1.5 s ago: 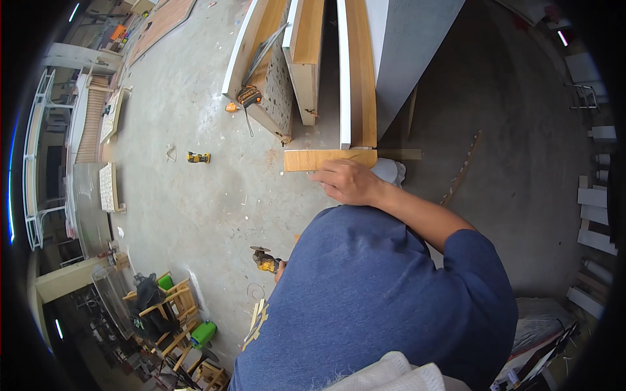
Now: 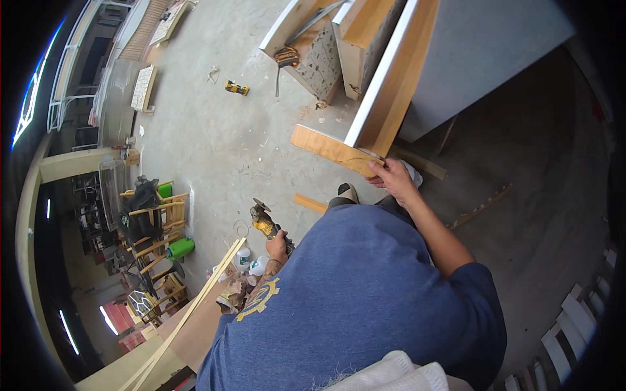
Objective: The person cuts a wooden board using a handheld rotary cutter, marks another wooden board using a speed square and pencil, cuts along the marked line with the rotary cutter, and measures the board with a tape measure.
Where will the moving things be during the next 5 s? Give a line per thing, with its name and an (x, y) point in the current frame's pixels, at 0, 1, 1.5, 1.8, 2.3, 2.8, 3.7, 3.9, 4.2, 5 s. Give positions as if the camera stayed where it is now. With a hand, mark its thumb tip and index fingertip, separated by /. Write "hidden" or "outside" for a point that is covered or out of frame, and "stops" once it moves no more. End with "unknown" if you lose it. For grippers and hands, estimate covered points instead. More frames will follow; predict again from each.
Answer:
yellow and black cordless angle grinder: (266, 226) (225, 133) (258, 157) (263, 185) (232, 214) (211, 239) (240, 211) (235, 203) (211, 187) (244, 149)
short wood veneer piece: (337, 151) (369, 157) (421, 226) (453, 219) hidden hidden hidden (379, 233) stops
long wood veneer board: (445, 137) (445, 137) (445, 137) (445, 137) (445, 127) (445, 122) (328, 194) (309, 166) (318, 151) (330, 155)
left hand: (285, 231)/(282, 234) (222, 129)/(228, 126) (265, 156)/(262, 151) (267, 184)/(265, 181) (219, 209)/(223, 207) (185, 233)/(197, 231) (224, 200)/(238, 201) (226, 197)/(238, 194) (209, 185)/(216, 175) (246, 158)/(243, 124)
right hand: (370, 162)/(370, 167) (383, 170)/(384, 172) (444, 242)/(443, 238) (451, 223)/(457, 232) (436, 127)/(463, 113) (433, 133)/(455, 114) (286, 185)/(300, 130) (277, 155)/(287, 108) (291, 140)/(299, 97) (302, 135)/(310, 111)

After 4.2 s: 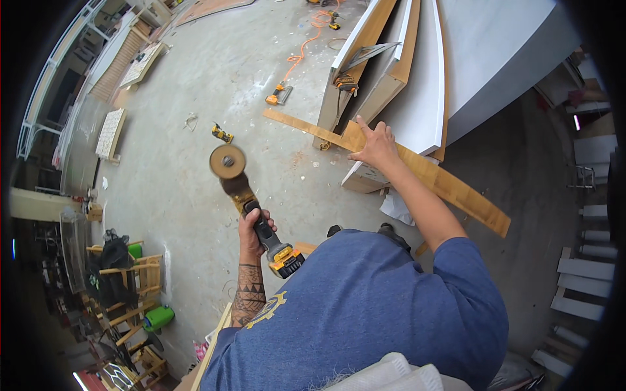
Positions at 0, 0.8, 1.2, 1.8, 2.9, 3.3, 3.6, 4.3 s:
yellow and black cordless angle grinder: (252, 213) (308, 164) (307, 166) (307, 168) stops
left hand: (253, 210)/(256, 200) (314, 171)/(305, 138) (314, 172)/(302, 141) (314, 176)/(302, 144) stops
right hand: (351, 159)/(360, 118) (361, 154)/(367, 133) stops

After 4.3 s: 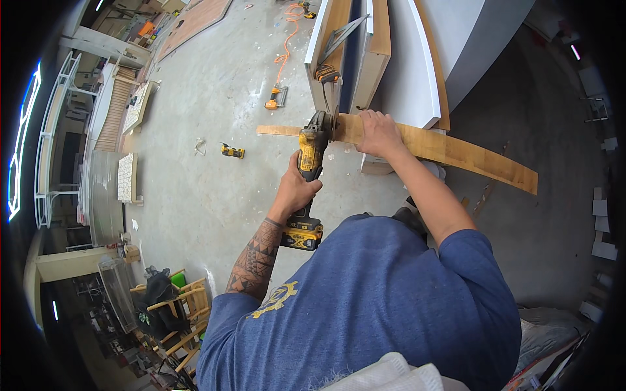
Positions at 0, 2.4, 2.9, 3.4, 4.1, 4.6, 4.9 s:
yellow and black cordless angle grinder: (308, 176) (293, 209) (315, 212) (328, 203) (326, 211) stops
long wood veneer board: (411, 141) (426, 143) (389, 130) (394, 125) (387, 128) (429, 143) (440, 148)
left hand: (317, 183)/(298, 153) (309, 209)/(301, 206) (327, 212)/(317, 215) (335, 203)/(329, 205) (341, 221)/(337, 223) (345, 171)/(347, 164) (344, 126)/(342, 118)
right hand: (362, 140)/(364, 120) (368, 142)/(368, 115) (379, 142)/(375, 113) (389, 141)/(393, 104) (382, 146)/(382, 115) (368, 142)/(371, 114) (360, 151)/(361, 115)

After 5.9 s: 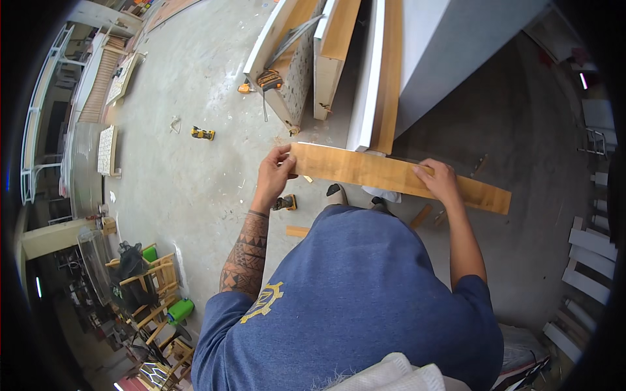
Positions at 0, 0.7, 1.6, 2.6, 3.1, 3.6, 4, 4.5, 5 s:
long wood veneer board: (396, 175) (398, 179) (401, 182) (379, 174) (379, 174) (427, 186) (398, 179) (406, 181) (404, 178)
grey metal speed square: (295, 35) (295, 35) (295, 35) (295, 35) (296, 27) (351, 142) (438, 174) (400, 177) (397, 183)
left hand: (293, 157)/(291, 147) (296, 159)/(295, 149) (294, 157)/(295, 150) (304, 157)/(305, 150) (306, 156)/(307, 150) (298, 157)/(298, 150) (291, 155)/(292, 150) stops
right hand: (415, 169)/(421, 167) (419, 172)/(425, 173) (416, 173)/(424, 175) (281, 42)/(293, 52) (306, 32)/(307, 39) (363, 165)/(351, 139) (443, 182)/(448, 155) (409, 149)/(404, 143) (404, 152)/(398, 149)

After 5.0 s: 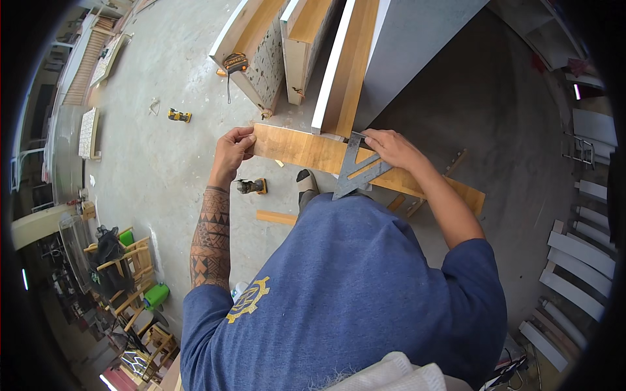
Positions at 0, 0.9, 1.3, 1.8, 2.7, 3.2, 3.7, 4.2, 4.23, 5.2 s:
left hand: (253, 136)/(254, 131) (253, 135)/(254, 131) (253, 135)/(254, 131) (253, 133)/(254, 129) (253, 134)/(255, 129) (252, 133)/(254, 128) (240, 117)/(243, 116) (300, 246)/(302, 246) (299, 243)/(301, 245) (308, 232)/(311, 231)
right hand: (368, 138)/(364, 135) (366, 145)/(362, 144) (366, 148)/(363, 147) (360, 155)/(367, 152) (352, 162)/(371, 154) stops

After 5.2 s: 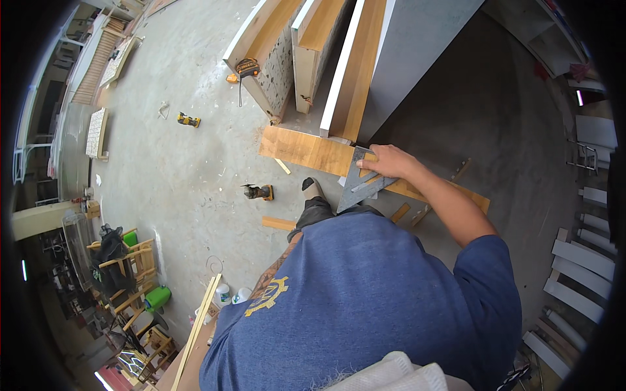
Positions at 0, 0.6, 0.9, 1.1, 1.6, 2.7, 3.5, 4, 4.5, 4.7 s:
yellow pencil: hidden hidden hidden hidden (304, 169) (288, 142) (254, 133) stops
left hand: (313, 237)/(316, 237) (309, 234)/(311, 230) (307, 246)/(310, 242) (287, 254)/(290, 244) (309, 172)/(310, 167) (292, 146)/(289, 142) (267, 134)/(265, 133) stops

